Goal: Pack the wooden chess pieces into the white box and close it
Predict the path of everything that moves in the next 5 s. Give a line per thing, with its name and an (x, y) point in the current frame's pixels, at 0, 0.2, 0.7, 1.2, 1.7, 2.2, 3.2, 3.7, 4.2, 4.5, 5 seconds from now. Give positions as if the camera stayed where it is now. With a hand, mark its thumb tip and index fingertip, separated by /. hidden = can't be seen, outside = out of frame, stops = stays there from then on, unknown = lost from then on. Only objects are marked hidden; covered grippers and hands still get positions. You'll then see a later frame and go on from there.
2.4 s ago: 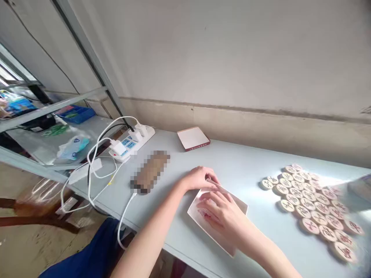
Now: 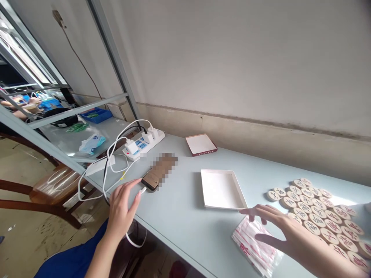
white box: (222, 190) (222, 190) (222, 190) (222, 190) (222, 190) (231, 194) (235, 202) stops
folded red-printed chessboard sheet: (256, 246) (256, 246) (256, 246) (258, 247) outside (263, 217) (271, 236) (281, 252) (285, 263) (300, 277) outside
left hand: (140, 193)/(143, 181) (138, 197)/(141, 183) (151, 187)/(155, 172) (187, 228)/(191, 228) (221, 182)/(224, 176) (227, 169)/(228, 162) (234, 188)/(237, 182) (234, 189)/(235, 188) (233, 188)/(234, 185) stops
right hand: (253, 231)/(242, 213) (252, 226)/(240, 210) (253, 223)/(244, 217) (269, 251)/(266, 241) (281, 271)/(273, 256) (260, 190)/(250, 188) (252, 204)/(245, 192) (247, 205)/(246, 192) (248, 207)/(243, 196) (241, 212)/(240, 197) (242, 211)/(241, 193)

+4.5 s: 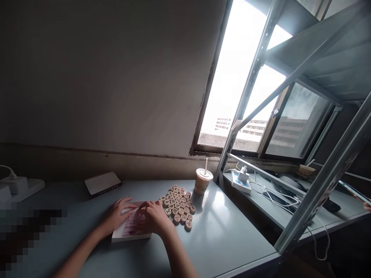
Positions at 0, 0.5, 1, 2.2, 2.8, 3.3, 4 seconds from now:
white box: (132, 223) (133, 221) (132, 224) (141, 241) (143, 240) (141, 238) (143, 237)
folded red-printed chessboard sheet: (134, 222) (137, 220) (132, 237) stops
round wooden chess piece: hidden hidden hidden hidden hidden (160, 203) (139, 217)
left hand: (132, 209)/(135, 207) (132, 210)/(134, 207) (129, 206)/(129, 205) (134, 211)/(138, 213) (138, 222)/(139, 217) (136, 221)/(139, 216) (138, 214)/(140, 211)
right hand: (135, 227)/(136, 214) (135, 224)/(136, 209) (159, 205)/(156, 200) (136, 221)/(135, 216) (158, 208)/(157, 204) (161, 209)/(159, 204) (141, 222)/(138, 213)

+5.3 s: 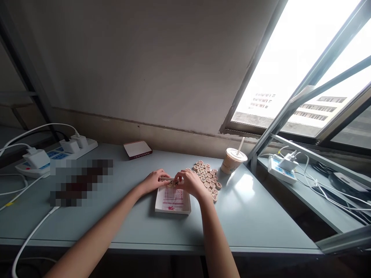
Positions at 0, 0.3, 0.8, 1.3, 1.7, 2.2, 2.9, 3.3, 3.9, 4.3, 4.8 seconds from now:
white box: (173, 198) (173, 199) (167, 193) (165, 192) stops
round wooden chess piece: hidden hidden (188, 174) (178, 182) stops
round wooden chess piece: hidden hidden hidden hidden hidden (194, 173) (157, 184) stops
round wooden chess piece: hidden hidden hidden hidden hidden hidden hidden hidden (185, 188) (161, 184) (163, 183)
left hand: (170, 182)/(170, 180) (169, 182)/(170, 180) (162, 177)/(162, 177) (162, 177)/(162, 177) (162, 177)/(162, 176) (162, 176)/(160, 176) (160, 173)/(160, 174) (160, 184)/(163, 172) (161, 177)/(162, 173) (162, 175)/(163, 173) (163, 180)/(163, 173)
right hand: (177, 188)/(175, 183) (177, 184)/(176, 181) (188, 174)/(186, 174) (178, 184)/(178, 180) (176, 184)/(176, 180) (194, 177)/(194, 172) (158, 188)/(160, 183) (189, 179)/(188, 174) (184, 188)/(185, 185) (162, 185)/(164, 180) (163, 186)/(166, 184)

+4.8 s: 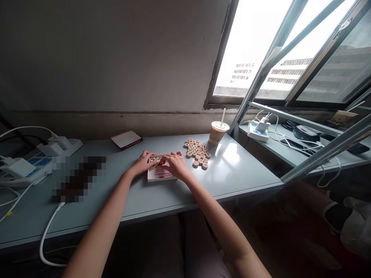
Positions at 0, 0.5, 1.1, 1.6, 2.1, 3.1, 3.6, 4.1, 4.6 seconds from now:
round wooden chess piece: hidden (190, 156) (165, 162) stops
round wooden chess piece: hidden hidden hidden hidden hidden hidden hidden (192, 159) (174, 158)
left hand: (158, 161)/(157, 156) (159, 162)/(157, 156) (159, 162)/(157, 157) (159, 162)/(158, 158) (158, 162)/(157, 158) (158, 161)/(157, 157) (158, 161)/(157, 157) (153, 156)/(153, 158) (151, 156)/(152, 156)
right hand: (160, 166)/(162, 164) (190, 157)/(188, 155) (165, 166)/(163, 161) (164, 166)/(164, 163) (166, 166)/(169, 166) (173, 162)/(172, 159) (172, 163)/(173, 165) (193, 159)/(191, 158) (173, 161)/(172, 159)

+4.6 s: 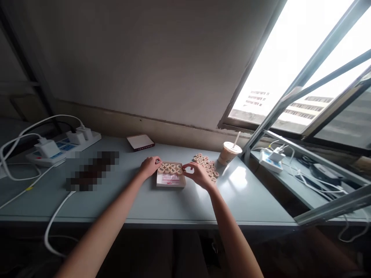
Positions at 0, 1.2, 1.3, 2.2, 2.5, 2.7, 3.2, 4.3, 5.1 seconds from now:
round wooden chess piece: (184, 169) (160, 174) (160, 174) hidden hidden hidden hidden hidden hidden
round wooden chess piece: hidden hidden (196, 161) (166, 175) stops
round wooden chess piece: hidden hidden hidden hidden hidden hidden (188, 164) (173, 175) (175, 175)
left hand: (161, 162)/(161, 163) (166, 169)/(162, 158) (166, 172)/(163, 159) (166, 164)/(164, 161) (165, 168)/(165, 158) (168, 169)/(166, 156) (169, 172)/(169, 161) (169, 172)/(169, 161) (173, 172)/(175, 171)
right hand: (182, 172)/(181, 170) (189, 160)/(188, 157) (193, 162)/(195, 157) (167, 179)/(166, 176) (168, 176)/(169, 174) (182, 166)/(180, 163) (192, 165)/(189, 164) (173, 177)/(174, 175) (200, 173)/(196, 163)

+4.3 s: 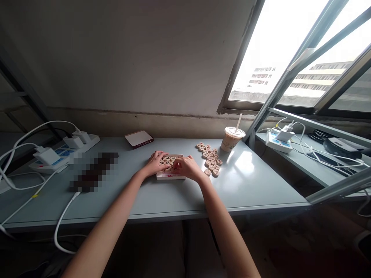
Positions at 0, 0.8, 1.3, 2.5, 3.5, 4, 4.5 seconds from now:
left hand: (169, 165)/(169, 155) (173, 165)/(175, 164) (175, 166)/(173, 152) (166, 157)/(164, 151) (160, 156)/(162, 156) (160, 156)/(162, 156) (173, 162)/(169, 152)
right hand: (173, 170)/(175, 168) (202, 163)/(198, 153) (184, 161)/(184, 160) (194, 152)/(195, 146) (165, 175)/(161, 171) (168, 172)/(166, 173) (203, 155)/(204, 146)

